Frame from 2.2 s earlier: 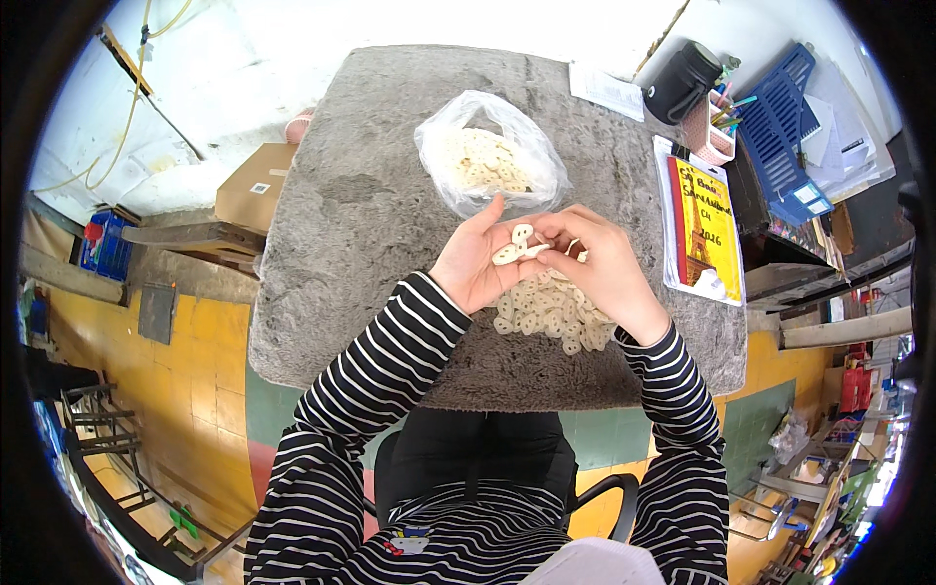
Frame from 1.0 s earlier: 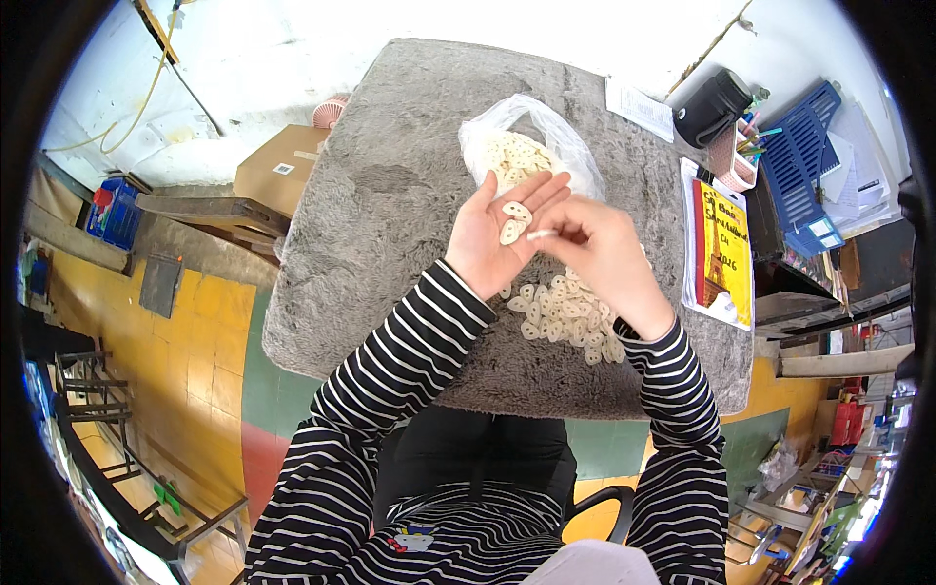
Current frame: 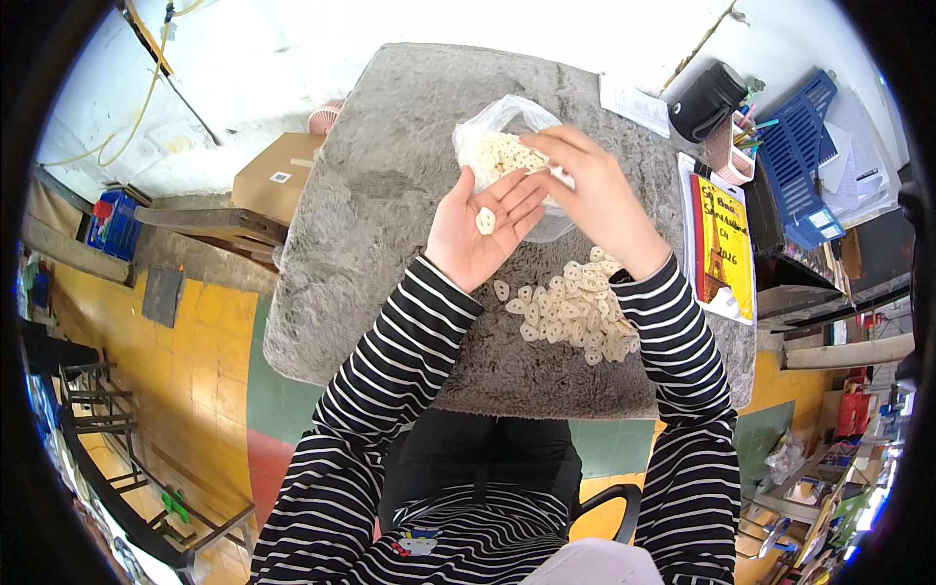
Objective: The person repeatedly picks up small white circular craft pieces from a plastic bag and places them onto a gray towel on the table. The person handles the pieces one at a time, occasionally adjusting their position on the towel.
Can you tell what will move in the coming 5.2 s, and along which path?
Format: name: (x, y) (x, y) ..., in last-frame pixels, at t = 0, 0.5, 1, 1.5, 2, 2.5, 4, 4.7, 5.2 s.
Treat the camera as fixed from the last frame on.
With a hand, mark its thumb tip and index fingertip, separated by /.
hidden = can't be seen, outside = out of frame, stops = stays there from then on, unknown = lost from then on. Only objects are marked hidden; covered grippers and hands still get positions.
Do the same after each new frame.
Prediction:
bunch of white craft pieces: hidden hidden hidden (575, 265) (535, 260) (531, 259) (512, 256) (458, 224) hidden
left hand: (461, 165)/(531, 171) (458, 162)/(524, 170) (514, 189)/(538, 191) (550, 262)/(551, 249) (522, 204)/(578, 237) (512, 195)/(585, 232) (489, 170)/(560, 204) (438, 142)/(492, 140) (482, 76)/(549, 81)
right hand: (540, 170)/(528, 147) (513, 220)/(509, 210) (565, 249)/(554, 215) (575, 277)/(571, 258) (564, 269)/(558, 231) (571, 273)/(564, 243) (531, 254)/(522, 237) (540, 285)/(530, 273) (570, 170)/(566, 142)

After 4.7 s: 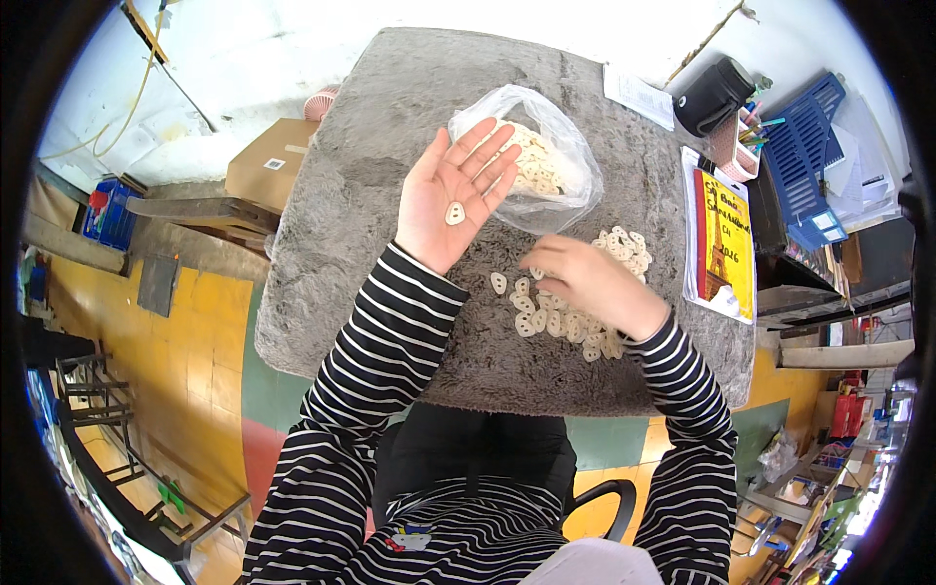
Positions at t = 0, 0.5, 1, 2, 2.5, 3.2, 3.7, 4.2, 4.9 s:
bunch of white craft pieces: hidden hidden hidden (550, 252) (544, 247) (448, 180) (482, 203) (503, 225) (491, 221)
left hand: (436, 129)/(492, 128) (483, 60)/(553, 68) (435, 124)/(512, 132) (539, 208)/(575, 221) (540, 212)/(586, 217) (434, 142)/(486, 129) (475, 173)/(520, 166) (502, 185)/(549, 186) (481, 168)/(530, 181)
right hand: (538, 278)/(528, 265) (573, 161)/(570, 132) (513, 317)/(506, 283) (586, 257)/(575, 219) (594, 234)/(591, 218) (567, 150)/(565, 132) (539, 178)/(529, 165) (552, 215)/(553, 205) (514, 231)/(509, 212)

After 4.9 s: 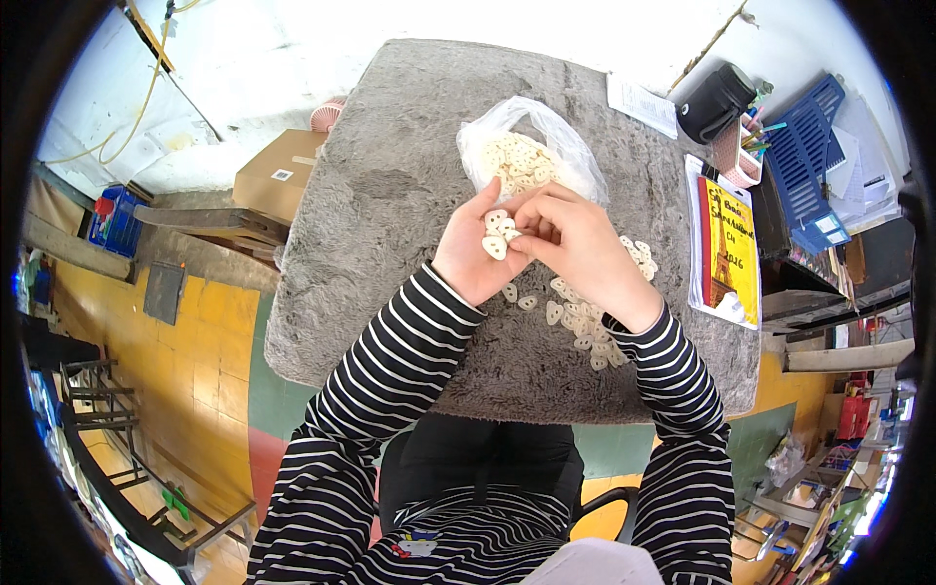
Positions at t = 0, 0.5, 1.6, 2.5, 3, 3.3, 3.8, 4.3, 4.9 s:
left hand: (489, 180)/(537, 193) (510, 193)/(552, 187) (515, 190)/(559, 184) (472, 182)/(524, 170) (480, 183)/(551, 189) (474, 178)/(555, 192) (467, 165)/(547, 164) (471, 173)/(548, 178) (459, 178)/(528, 174)
right hand: (522, 243)/(516, 224) (544, 237)/(535, 218) (549, 227)/(552, 221) (558, 168)/(551, 147) (539, 228)/(521, 210) (548, 231)/(534, 216) (516, 217)/(510, 199) (531, 200)/(524, 202) (497, 259)/(498, 228)

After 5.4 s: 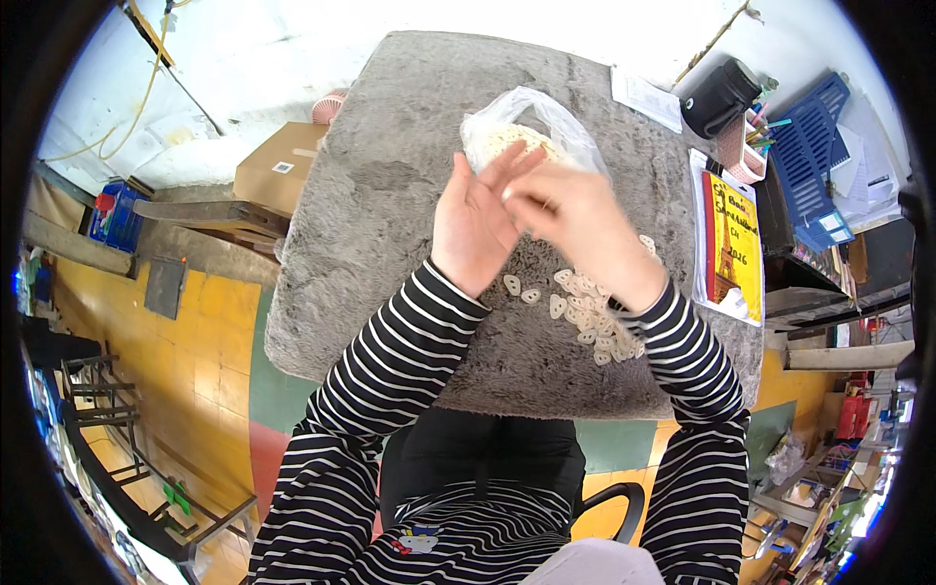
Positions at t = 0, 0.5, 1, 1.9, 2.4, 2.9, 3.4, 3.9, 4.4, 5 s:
bunch of white craft pieces: hidden hidden hidden hidden hidden hidden (588, 250) (553, 259) (531, 241) hidden
left hand: (458, 150)/(520, 143) (527, 274)/(523, 262) (532, 317)/(546, 305) (523, 168)/(531, 157) (516, 163)/(527, 141) (567, 290)/(579, 260) (562, 219)/(581, 247) (541, 201)/(599, 243) (522, 172)/(587, 217) (507, 82)/(536, 132)
right hand: (518, 207)/(516, 200) (564, 302)/(553, 284) (580, 250)/(575, 243) (572, 266)/(560, 240) (579, 202)/(580, 164) (594, 264)/(592, 249) (587, 265)/(577, 246) (586, 258)/(577, 236) (607, 185)/(606, 175) (602, 230)/(597, 217)

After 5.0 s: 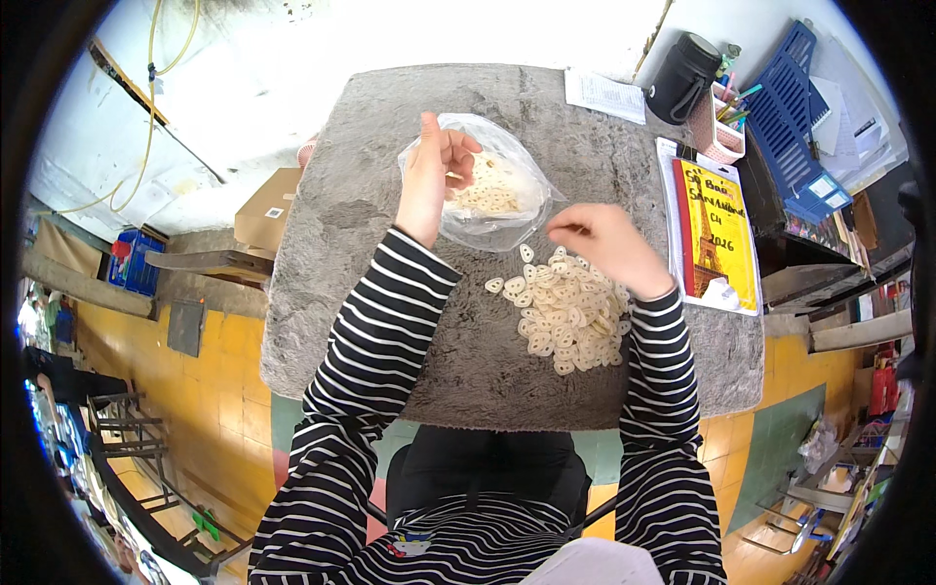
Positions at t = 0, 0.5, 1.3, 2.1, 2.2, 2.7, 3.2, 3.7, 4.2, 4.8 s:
bunch of white craft pieces: hidden (507, 294) (514, 281) (451, 212) (460, 218) (462, 222) hidden hidden hidden hidden
small white craft piece: hidden hidden hidden (500, 290) (500, 290) (500, 290) (500, 290) (511, 280) (535, 216) hidden
left hand: (427, 113)/(471, 154) (374, 139)/(447, 154) (512, 229)/(551, 260) (450, 197)/(473, 167) (454, 189)/(477, 169) (450, 186)/(470, 156) (478, 263)/(477, 274) (497, 305)/(493, 290) (508, 255)/(509, 255) (511, 280)/(512, 273)
right hand: (556, 239)/(552, 226) (514, 309)/(508, 288) (540, 261)/(523, 253) (530, 144)/(506, 131) (493, 229)/(480, 199) (483, 239)/(486, 227) (524, 234)/(515, 208) (517, 293)/(515, 285) (529, 221)/(523, 208) (574, 234)/(566, 222)

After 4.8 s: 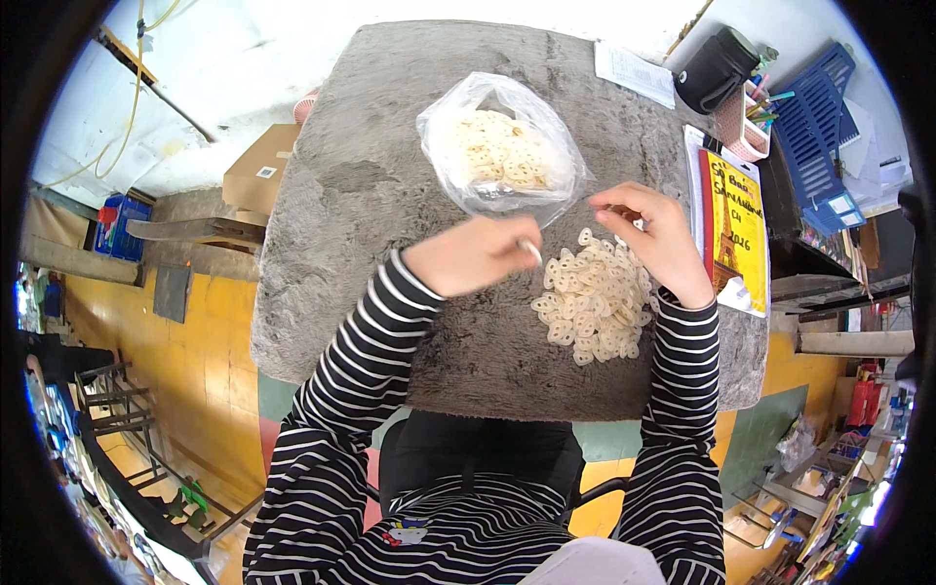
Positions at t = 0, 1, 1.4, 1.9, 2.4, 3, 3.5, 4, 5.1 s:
bunch of white craft pieces: hidden (563, 251) (542, 269) (528, 267) (530, 264) (533, 260) (528, 255) (517, 254) (519, 248)
left hand: (533, 260)/(534, 253) (560, 225)/(595, 260) (543, 230)/(577, 246) (547, 229)/(576, 240) (549, 227)/(580, 228) (523, 206)/(568, 224) (518, 199)/(570, 214) (506, 193)/(550, 201) (495, 184)/(562, 192)
right hand: (603, 217)/(595, 203) (566, 271)/(563, 250) (582, 273)/(572, 245) (585, 244)/(576, 227) (578, 165)/(562, 148) (565, 253)/(554, 233) (561, 245)/(555, 235) (535, 228)/(506, 200) (538, 248)/(510, 222)

